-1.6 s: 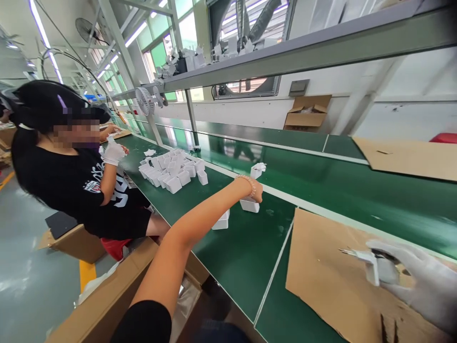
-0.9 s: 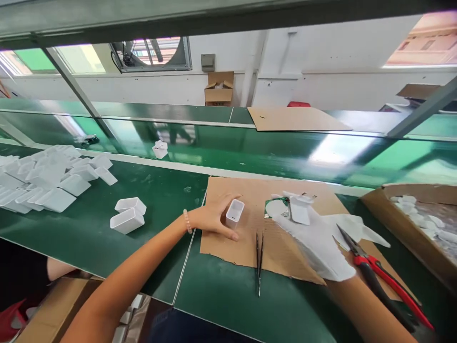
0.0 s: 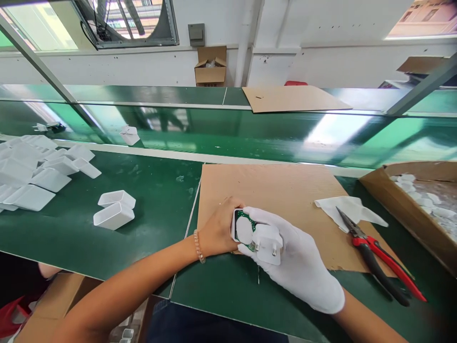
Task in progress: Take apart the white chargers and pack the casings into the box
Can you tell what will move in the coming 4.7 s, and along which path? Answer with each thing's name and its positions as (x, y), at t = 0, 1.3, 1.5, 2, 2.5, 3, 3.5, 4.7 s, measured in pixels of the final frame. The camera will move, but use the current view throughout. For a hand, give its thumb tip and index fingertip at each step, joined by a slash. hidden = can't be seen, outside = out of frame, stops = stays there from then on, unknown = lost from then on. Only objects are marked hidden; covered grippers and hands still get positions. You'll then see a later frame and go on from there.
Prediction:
white charger casing: (239, 226) (237, 231) (237, 232) (237, 232) (241, 219) (243, 225) outside (335, 315)
charger circuit board with white plug: (258, 238) (255, 247) (254, 247) (255, 249) (250, 219) (236, 208) (377, 329) (315, 286)
left hand: (252, 239)/(245, 214) (257, 244)/(248, 217) (256, 244)/(248, 217) (256, 242)/(249, 217) (257, 236)/(245, 208) (236, 210)/(257, 212) (246, 228)/(259, 216) (254, 235)/(258, 229)
right hand: (249, 241)/(250, 214) (253, 240)/(243, 229) (257, 239)/(245, 225) (255, 241)/(246, 229) (238, 247)/(247, 192) (244, 238)/(236, 213) (341, 318)/(334, 304) (342, 342)/(359, 337)

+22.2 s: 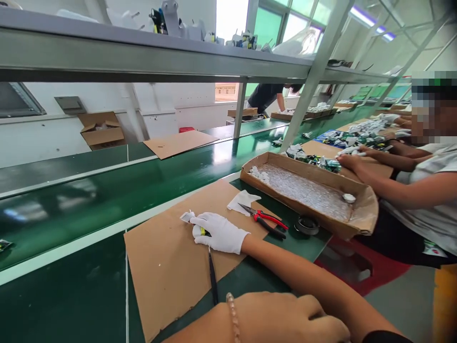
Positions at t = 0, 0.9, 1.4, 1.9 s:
left hand: outside/(343, 336) (296, 337)/(308, 280) outside/(304, 279) outside/(303, 278)
right hand: (195, 241)/(189, 225) (199, 222)/(197, 206) (200, 225)/(196, 211) (198, 227)/(194, 214)

